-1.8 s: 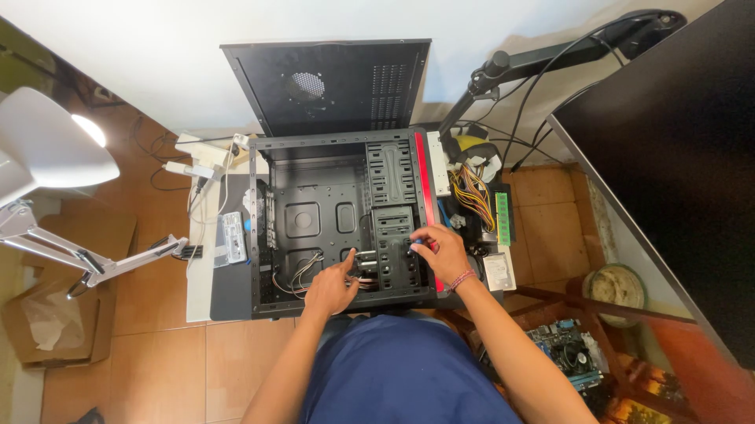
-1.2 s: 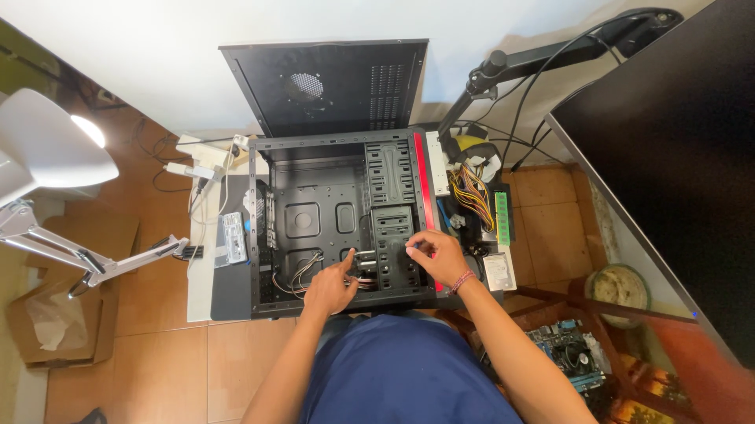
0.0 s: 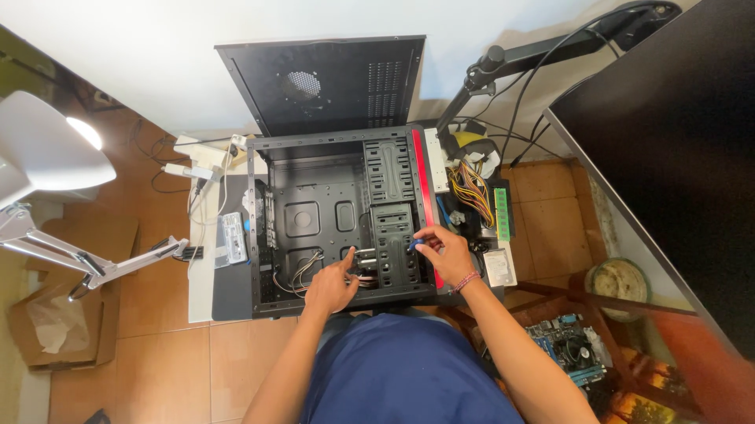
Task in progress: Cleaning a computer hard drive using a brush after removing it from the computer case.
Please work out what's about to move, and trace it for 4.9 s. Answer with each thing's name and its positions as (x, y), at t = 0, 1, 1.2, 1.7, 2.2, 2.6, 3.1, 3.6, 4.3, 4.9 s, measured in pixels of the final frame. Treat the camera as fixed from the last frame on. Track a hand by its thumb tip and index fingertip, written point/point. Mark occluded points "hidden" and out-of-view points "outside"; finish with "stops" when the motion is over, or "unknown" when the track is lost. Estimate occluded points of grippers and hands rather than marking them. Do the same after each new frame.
right hand: (417, 249)/(419, 237) (422, 229)/(419, 224) (413, 233)/(404, 229) (410, 252)/(413, 250) (411, 249)/(412, 252) (412, 248)/(412, 247) (411, 253)/(411, 248) (412, 259)/(413, 254) (413, 259)/(413, 253) (404, 253)/(407, 252)

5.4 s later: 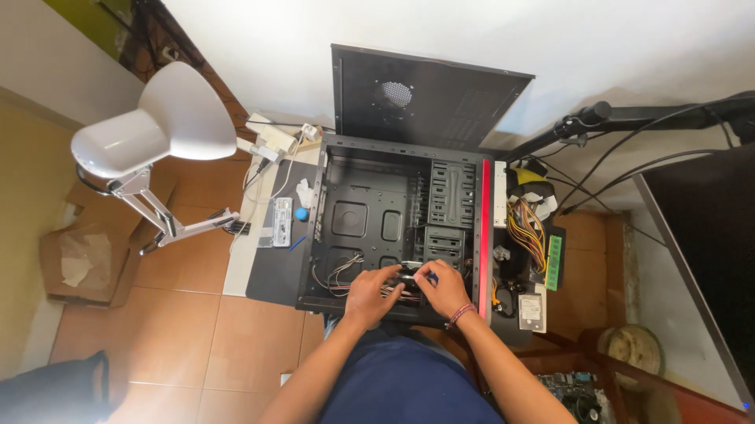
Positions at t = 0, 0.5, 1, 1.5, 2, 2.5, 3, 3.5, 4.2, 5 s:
blue-handled screwdriver: (429, 278) (396, 262) (384, 251) (400, 269) (438, 273) (479, 275) (465, 258) (466, 260) (459, 243) (453, 231)
left hand: (400, 286)/(398, 266) (367, 262)/(364, 259) (283, 212)/(284, 210) (261, 237)/(261, 235) (257, 231)/(258, 228) (339, 211)/(342, 205) (415, 255)/(399, 243) (417, 262)/(400, 251) (417, 259)/(403, 256) (410, 260)/(400, 251)
right hand: (418, 276)/(423, 276) (376, 260)/(382, 262) (358, 244)/(365, 246) (378, 258)/(382, 261) (423, 270)/(419, 257) (466, 261)/(476, 261) (471, 259)/(470, 247) (475, 263)/(470, 253) (460, 246)/(463, 236) (428, 264)/(429, 246)

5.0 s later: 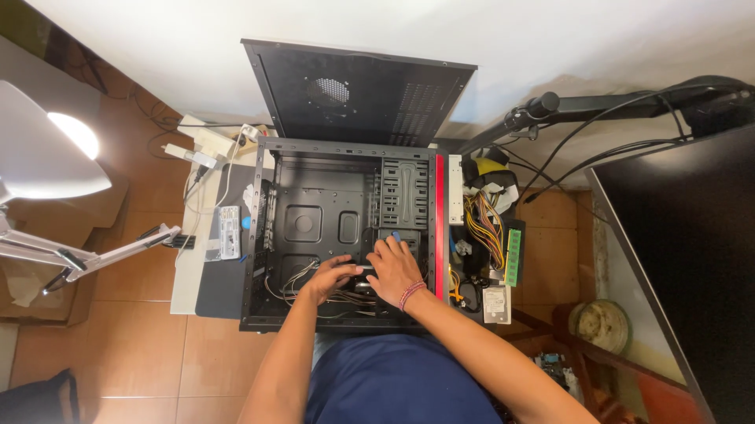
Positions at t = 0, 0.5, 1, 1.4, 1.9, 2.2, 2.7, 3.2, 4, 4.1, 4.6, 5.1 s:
hard drive with green circuit board: (361, 270) (351, 265) (340, 260) (324, 252) (317, 236) (318, 229) (316, 227) (302, 238) (322, 245) (327, 242) (352, 252) (370, 266)
left hand: (357, 269)/(351, 257) (352, 266)/(346, 250) (328, 242)/(337, 243) (302, 232)/(311, 237) (298, 245)/(295, 221) (325, 264)/(290, 211) (329, 259)/(294, 202) (305, 248)/(304, 235) (315, 243)/(330, 239) (320, 240)/(334, 236) (341, 251)/(353, 240) (364, 266)/(372, 254)
right hand: (367, 279)/(369, 259) (361, 276)/(366, 267) (346, 270)/(353, 263) (331, 261)/(335, 251) (333, 236)/(342, 239) (334, 235)/(338, 238) (330, 240)/(336, 240) (341, 259)/(338, 258) (481, 263)/(477, 262) (465, 267)/(464, 266) (448, 275)/(452, 270) (441, 277)/(446, 272)

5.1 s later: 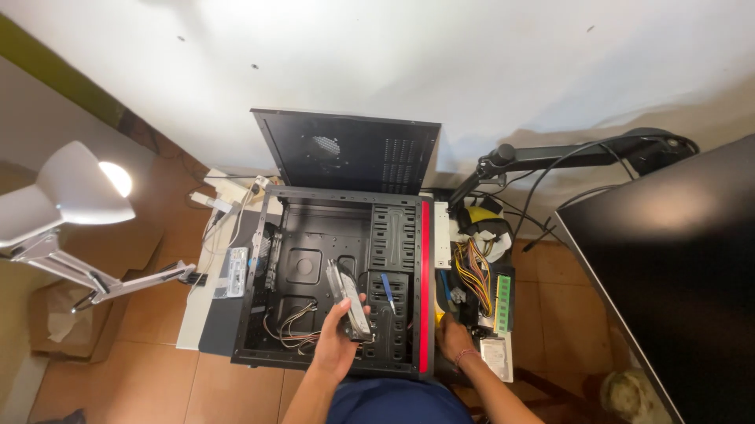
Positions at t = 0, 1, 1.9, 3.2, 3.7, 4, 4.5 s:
hard drive with green circuit board: (349, 303) (324, 290) (294, 279) (279, 287) (332, 299) (349, 311) (351, 307)
yellow-handled brush: (439, 313) (327, 302) (280, 274) (290, 283) (329, 277) (347, 272) (378, 261)
left hand: (342, 301)/(354, 293) (337, 321)/(298, 264) (271, 302)/(268, 244) (243, 288)/(304, 283) (320, 324)/(338, 283) (346, 343)/(350, 289) (347, 336)/(350, 287)
right hand: (436, 328)/(441, 323) (344, 304)/(347, 318) (335, 278)/(322, 281) (350, 281)/(334, 285) (375, 284)/(368, 274) (378, 279)/(372, 271) (406, 263)/(396, 259)

